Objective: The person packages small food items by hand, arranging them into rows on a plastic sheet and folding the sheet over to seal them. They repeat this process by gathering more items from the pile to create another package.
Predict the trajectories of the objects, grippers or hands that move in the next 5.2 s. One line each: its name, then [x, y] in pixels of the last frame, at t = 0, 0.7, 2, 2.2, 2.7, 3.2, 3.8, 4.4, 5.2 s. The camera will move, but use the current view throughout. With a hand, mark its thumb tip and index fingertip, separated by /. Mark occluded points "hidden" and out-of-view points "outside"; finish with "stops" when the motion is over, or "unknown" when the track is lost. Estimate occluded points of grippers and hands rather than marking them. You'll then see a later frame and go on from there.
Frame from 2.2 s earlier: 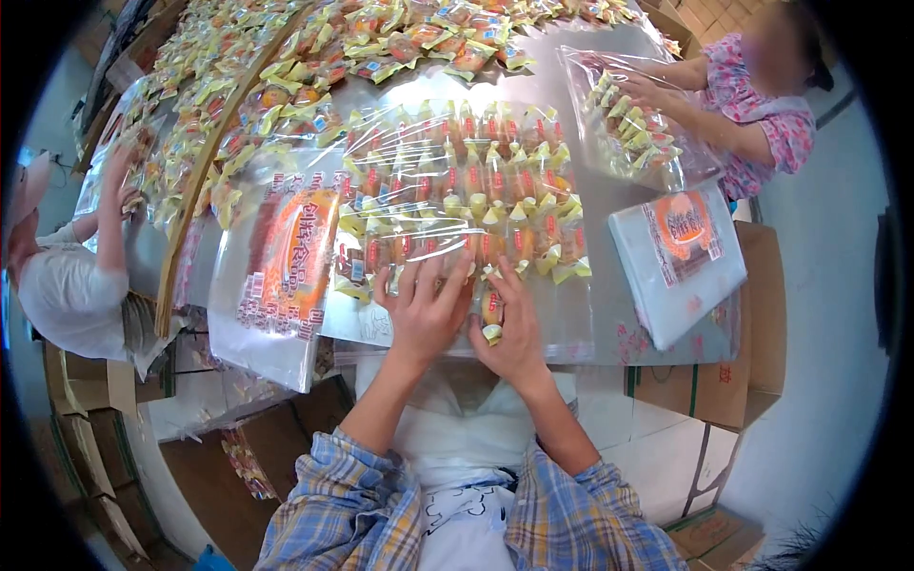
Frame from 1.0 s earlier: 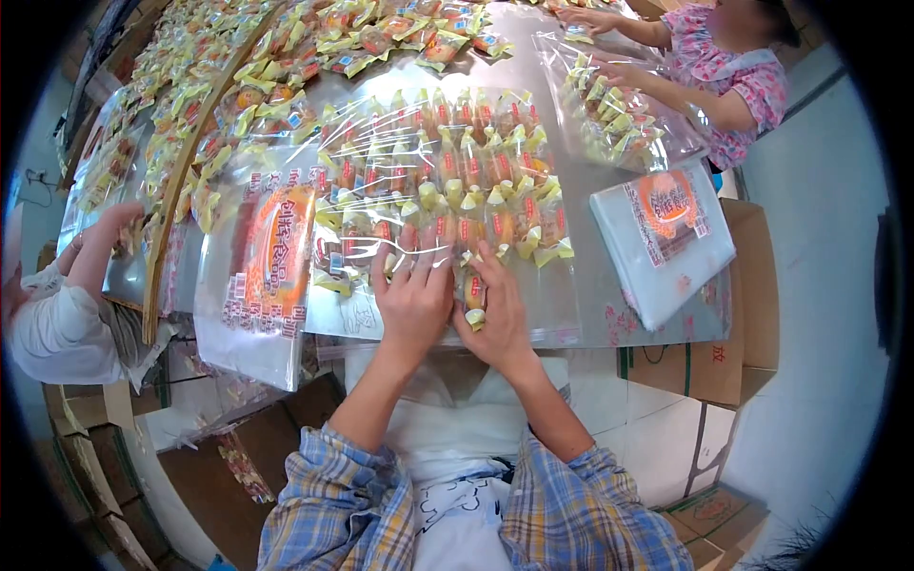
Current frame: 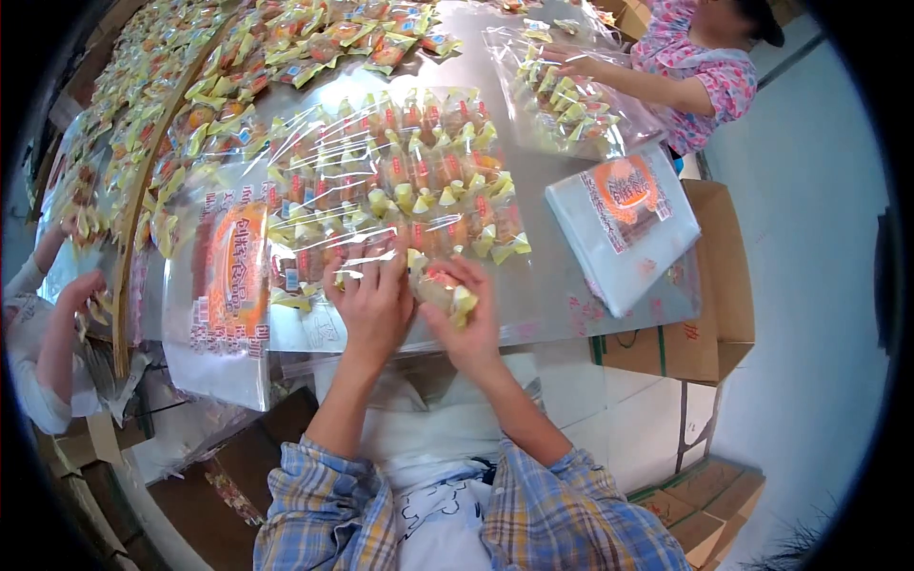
clear plastic bag with rows of snacks: [396, 204] [391, 205] [390, 205] [390, 205] [390, 203] [388, 203] [384, 197] stops
small snack in yellow-ended wrapper: [441, 291] [444, 295] [418, 264] [417, 256] hidden hidden hidden hidden hidden
left hand: [402, 278]/[400, 250] [404, 276]/[392, 247] [395, 273]/[388, 257] [396, 271]/[389, 255] [399, 270]/[394, 230] [412, 271]/[417, 230] [400, 261]/[404, 219] [389, 246]/[388, 208] [385, 247]/[385, 206]
right hand: [419, 310]/[447, 266] [431, 320]/[450, 282] [413, 281]/[417, 241] [413, 277]/[421, 234] [418, 279]/[415, 225] [434, 248]/[422, 215] [436, 250]/[426, 217] [432, 248]/[415, 214] [419, 242]/[414, 205]

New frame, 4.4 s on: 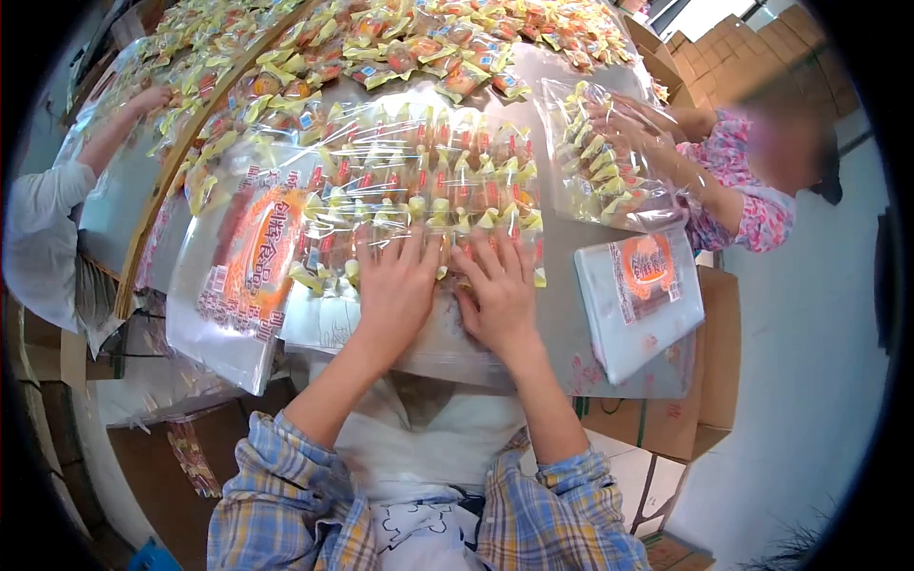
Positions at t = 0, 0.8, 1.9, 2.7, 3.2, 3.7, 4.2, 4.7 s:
left hand: [426, 271]/[434, 234] [421, 270]/[432, 232] [435, 274]/[450, 237] [466, 279]/[479, 236] [480, 268]/[483, 234] [472, 267]/[476, 227] [486, 287]/[505, 245] [509, 296]/[530, 260]
right hand: [465, 283]/[459, 247] [454, 274]/[459, 238] [480, 302]/[495, 259] [481, 270]/[492, 239] [500, 271]/[505, 251] [504, 296]/[506, 267] [530, 298]/[538, 276] [526, 301]/[532, 278]

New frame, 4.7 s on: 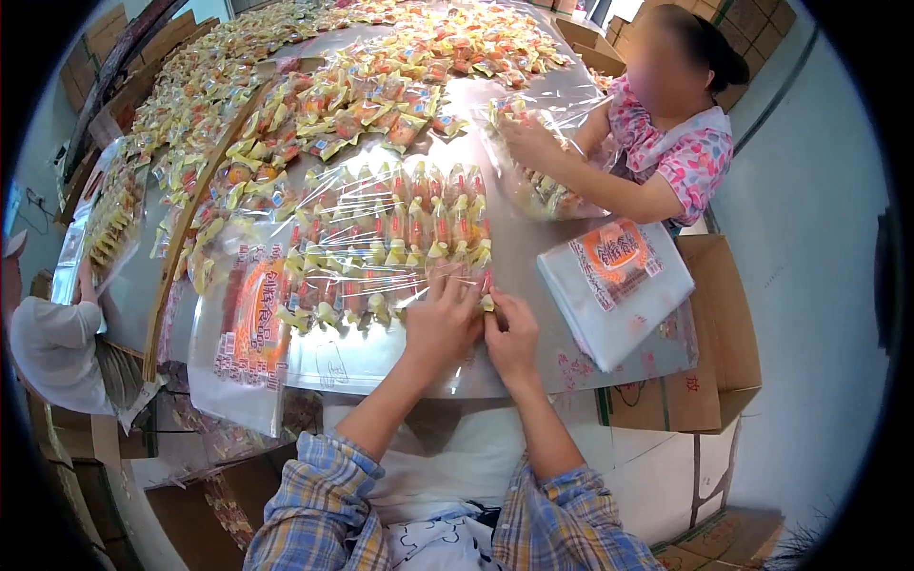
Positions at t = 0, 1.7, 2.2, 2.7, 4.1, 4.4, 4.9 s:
clear plastic bag with rows of snacks: [390, 264] [409, 265] hidden hidden [403, 266] stops

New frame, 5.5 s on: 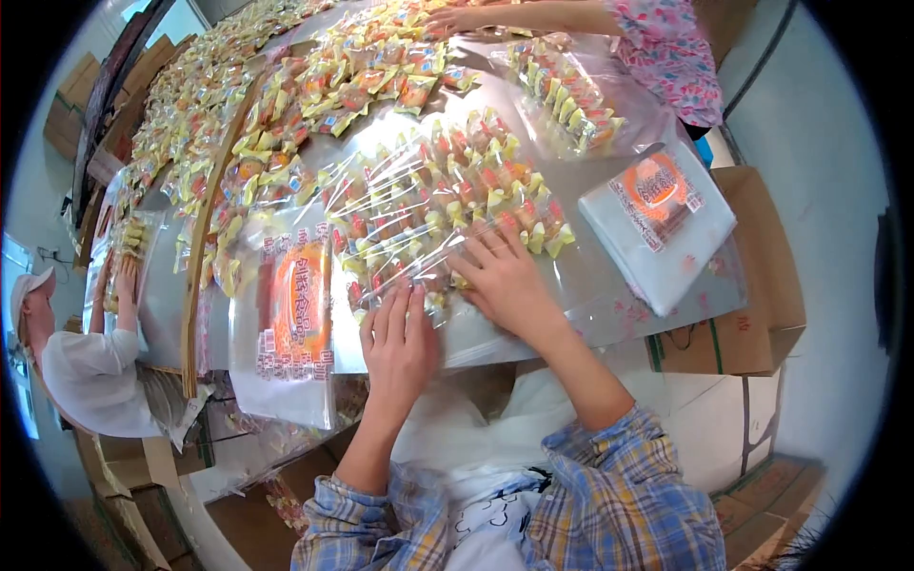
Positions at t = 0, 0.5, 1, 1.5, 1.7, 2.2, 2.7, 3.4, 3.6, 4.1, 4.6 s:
left hand: [421, 327]/[415, 289] [434, 299]/[424, 262] [414, 295]/[405, 262] [398, 282]/[388, 250] [399, 278]/[389, 251] [418, 289]/[398, 247] [471, 267]/[457, 224] [468, 266]/[455, 227] [473, 273]/[455, 228] [465, 271]/[462, 232] [393, 314]/[336, 294]
right hand: [469, 286]/[455, 262] [466, 283]/[451, 255] [452, 267]/[445, 238] [431, 277]/[414, 246] [429, 275]/[420, 251] [478, 294]/[465, 246] [508, 259]/[493, 224] [494, 266]/[497, 219] [502, 274]/[509, 217] [505, 261]/[515, 213] [482, 305]/[478, 253]

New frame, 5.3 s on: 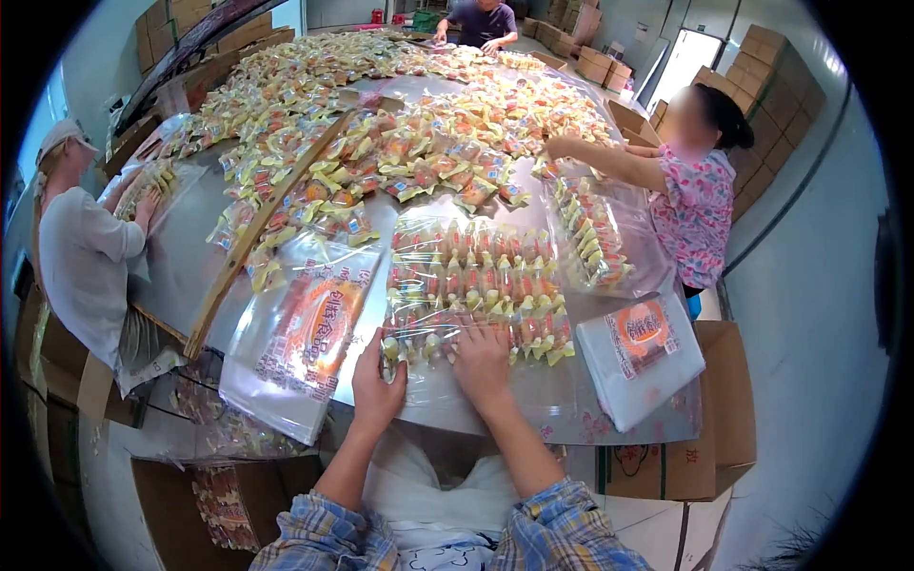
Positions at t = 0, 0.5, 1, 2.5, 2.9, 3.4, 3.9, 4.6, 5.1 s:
left hand: [402, 364]/[376, 327] [436, 367]/[442, 343] [450, 353]/[454, 324] [472, 386]/[465, 382] [469, 361]/[458, 363] [474, 379]/[456, 380] [465, 365]/[451, 380] [447, 412]/[437, 383] [441, 423]/[436, 395]
right hand: [454, 349]/[454, 321] [469, 360]/[483, 326] [470, 352]/[480, 322] [475, 376]/[481, 373] [474, 352]/[481, 358] [491, 394]/[498, 371] [497, 373]/[508, 376] [439, 366]/[447, 376] [407, 382]/[412, 384]

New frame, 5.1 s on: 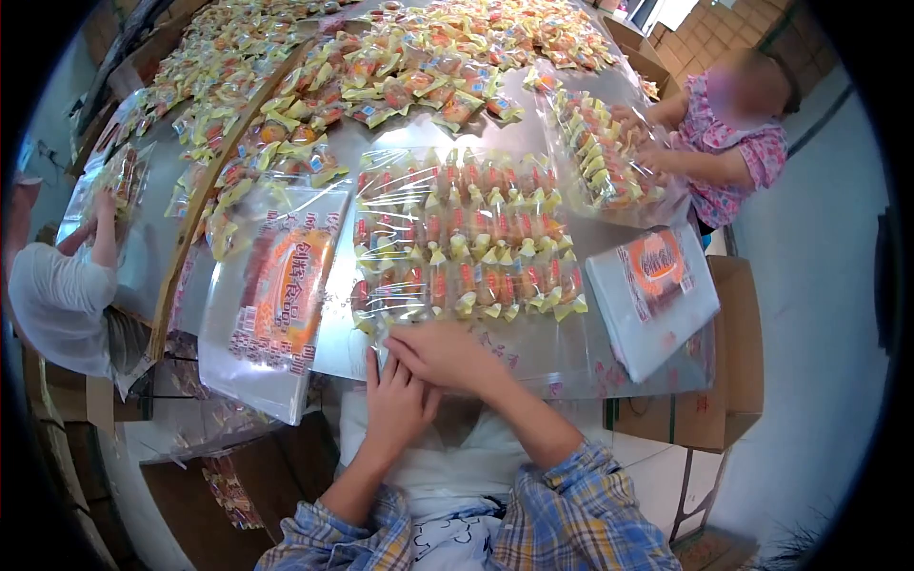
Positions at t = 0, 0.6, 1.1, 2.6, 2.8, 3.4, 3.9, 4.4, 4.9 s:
clear plastic bag with rows of snacks: [464, 254] [467, 259] [465, 260] [460, 270] [458, 277] [456, 272] [456, 265] stops
left hand: [435, 386]/[426, 354] [444, 382]/[429, 349] [478, 378]/[467, 330] [557, 344]/[551, 336] [499, 382]/[496, 365] [357, 392]/[359, 407] [342, 400]/[339, 414] [445, 400]/[432, 363] [435, 402]/[426, 365]
right hand: [390, 346]/[398, 345] [439, 346]/[448, 344] [469, 317]/[475, 317] [562, 361]/[566, 359] [554, 372]/[561, 368] [349, 354]/[362, 348] [373, 356]/[385, 351] [424, 325]/[440, 328] [467, 370]/[467, 356]

